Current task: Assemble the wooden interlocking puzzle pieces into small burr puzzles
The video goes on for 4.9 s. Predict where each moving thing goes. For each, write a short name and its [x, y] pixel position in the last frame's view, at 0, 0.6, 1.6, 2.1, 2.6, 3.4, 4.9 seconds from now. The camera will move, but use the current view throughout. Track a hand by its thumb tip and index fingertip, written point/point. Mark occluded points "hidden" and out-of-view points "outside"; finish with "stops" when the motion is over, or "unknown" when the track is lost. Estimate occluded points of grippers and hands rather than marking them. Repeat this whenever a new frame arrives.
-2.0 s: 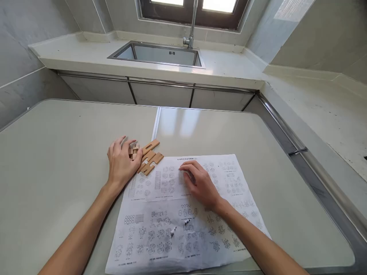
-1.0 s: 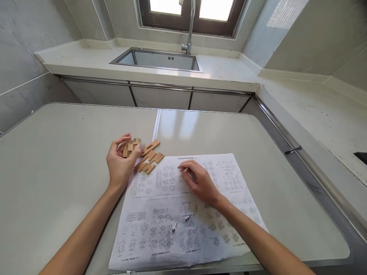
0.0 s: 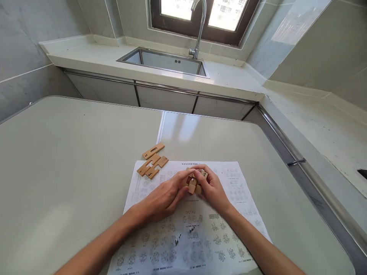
chunky notched wooden block: [193, 182] [182, 174] [176, 168] [177, 168] [177, 166] [179, 167] [185, 173]
chunky notched wooden block: hidden [201, 182] [202, 171] [198, 175] [192, 172] [195, 168] [188, 171]
left hand: [187, 189]/[198, 171] [185, 179]/[185, 168] [178, 170]/[181, 177] [180, 174]/[183, 174] [182, 173]/[181, 175] [184, 176]/[187, 172] [191, 184]/[186, 188]
right hand: [195, 171]/[191, 172] [190, 182]/[191, 179] [205, 167]/[198, 176] [199, 172]/[197, 175] [201, 169]/[191, 164] [204, 167]/[195, 165] [192, 179]/[195, 175]

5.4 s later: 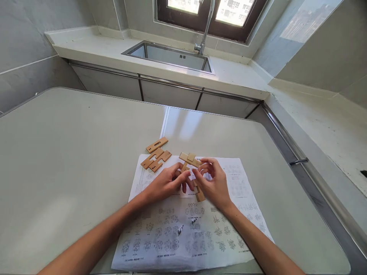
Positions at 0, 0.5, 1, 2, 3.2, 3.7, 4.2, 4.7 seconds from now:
chunky notched wooden block: [187, 164] [181, 157] [187, 162] [191, 169] [189, 167] [191, 171] [195, 165] [230, 156]
chunky notched wooden block: [190, 160] [182, 153] [188, 159] [191, 166] [190, 165] [189, 171] [194, 166] [230, 156]
chunky notched wooden block: [199, 192] [197, 188] [198, 172] [196, 175] [191, 171] [192, 176] [195, 168] [230, 157]
left hand: [192, 172]/[187, 179] [187, 164]/[183, 172] [192, 174]/[188, 179] [193, 181]/[184, 187] [193, 181]/[185, 188] [195, 185]/[187, 192] [195, 183]/[190, 188] [195, 183]/[191, 188]
right hand: [195, 169]/[200, 164] [193, 174]/[192, 174] [196, 166]/[195, 175] [195, 181]/[188, 173] [196, 175]/[197, 171] [197, 174]/[202, 187] [203, 167]/[202, 186] [227, 156]/[227, 160]

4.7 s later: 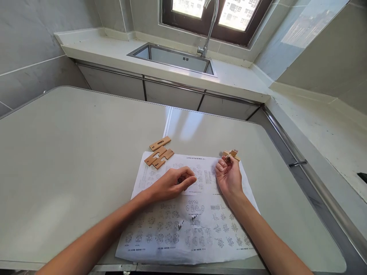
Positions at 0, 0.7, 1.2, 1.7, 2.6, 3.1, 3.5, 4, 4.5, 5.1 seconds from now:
flat wooden piece with closed slot: [160, 143] [160, 143] [163, 144] [163, 160] [170, 213] [165, 201] [165, 200] [163, 205] [165, 212] [161, 202]
flat notched wooden piece: [163, 159] [163, 159] [166, 159] [167, 173] [174, 223] [171, 222] [168, 225] [169, 222] [169, 224] [169, 219]
flat notched wooden piece: [155, 156] [155, 156] hidden hidden outside outside stops
left hand: [197, 180]/[192, 185] [197, 183]/[193, 186] [170, 168]/[169, 154] [164, 184]/[164, 170] [171, 252]/[168, 221] [157, 213]/[153, 201] [157, 211]/[152, 207] [153, 218]/[152, 213] [157, 232]/[153, 220] [150, 229]/[151, 213]
right hand: [228, 155]/[228, 159] [213, 156]/[209, 164] [201, 196]/[200, 199] [208, 228]/[203, 224] [212, 234]/[205, 227] [211, 232]/[204, 226] [182, 234]/[182, 224] [176, 235]/[184, 227] [177, 238]/[182, 228] [180, 239]/[179, 225]

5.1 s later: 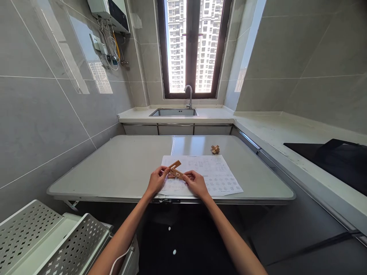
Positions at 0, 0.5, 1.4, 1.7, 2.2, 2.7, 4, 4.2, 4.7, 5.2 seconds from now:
flat wooden piece with closed slot: [174, 166] [174, 166] [178, 170] [178, 169] [181, 172] [181, 172] [186, 171] [189, 170] [191, 167] [190, 164]
flat notched wooden piece: [178, 173] [182, 172] [183, 173] [182, 173] [180, 171] [180, 172] [186, 169] [188, 170] [189, 167] [190, 166]
left hand: [170, 169]/[170, 171] [173, 172]/[172, 173] [177, 176]/[177, 175] [177, 177]/[177, 176] [177, 177]/[177, 177] [177, 178]/[177, 177] [183, 174]/[179, 175] [183, 174]/[179, 176] [185, 171]/[182, 174] [186, 170]/[185, 173]
right hand: [183, 175]/[184, 176] [185, 173]/[186, 176] [185, 174]/[186, 176] [186, 174]/[186, 176] [182, 176]/[184, 175] [183, 175]/[183, 175] [189, 174]/[187, 178] [190, 173]/[189, 178] [191, 170]/[191, 177] [192, 169]/[192, 177]

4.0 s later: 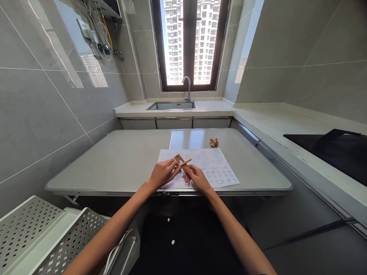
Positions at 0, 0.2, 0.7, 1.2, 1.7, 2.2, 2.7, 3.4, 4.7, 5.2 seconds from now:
flat wooden piece with closed slot: [183, 164] [186, 163] [188, 160] [187, 158] [190, 160] [190, 161] stops
flat notched wooden piece: [183, 163] [185, 163] [186, 160] [187, 159] [186, 157] [186, 158] [186, 161] [188, 161] [190, 161] [191, 160]
flat notched wooden piece: hidden hidden hidden hidden hidden hidden hidden hidden [175, 167] [172, 160]
left hand: [180, 167]/[176, 169] [181, 168]/[176, 170] [182, 165]/[180, 168] [183, 164]/[182, 167] [185, 166]/[184, 168] [184, 166]/[183, 167] [186, 167]/[183, 169] [186, 168]/[186, 169] [174, 170]/[171, 168] [168, 159]/[167, 163]
right hand: [186, 167]/[184, 171] [187, 167]/[187, 172] [188, 163]/[188, 171] [189, 163]/[189, 170] [190, 164]/[190, 169] [189, 164]/[189, 170] [190, 165]/[190, 171] [191, 167]/[189, 169] [194, 166]/[192, 169] [195, 165]/[193, 169]

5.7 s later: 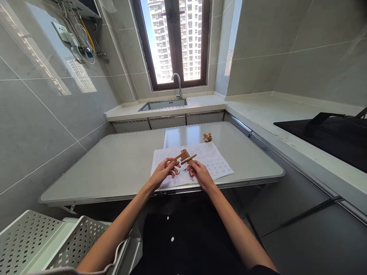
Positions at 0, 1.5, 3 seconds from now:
flat wooden piece with closed slot: [189, 159] [188, 160] [212, 145]
flat notched wooden piece: [186, 157] [187, 160] [211, 145]
flat notched wooden piece: [179, 157] [188, 159] [212, 146]
left hand: [176, 161]/[176, 162] [183, 162]/[185, 162] [153, 174]/[152, 167]
right hand: [190, 162]/[190, 165] [190, 167]/[191, 171] [205, 161]/[208, 165]

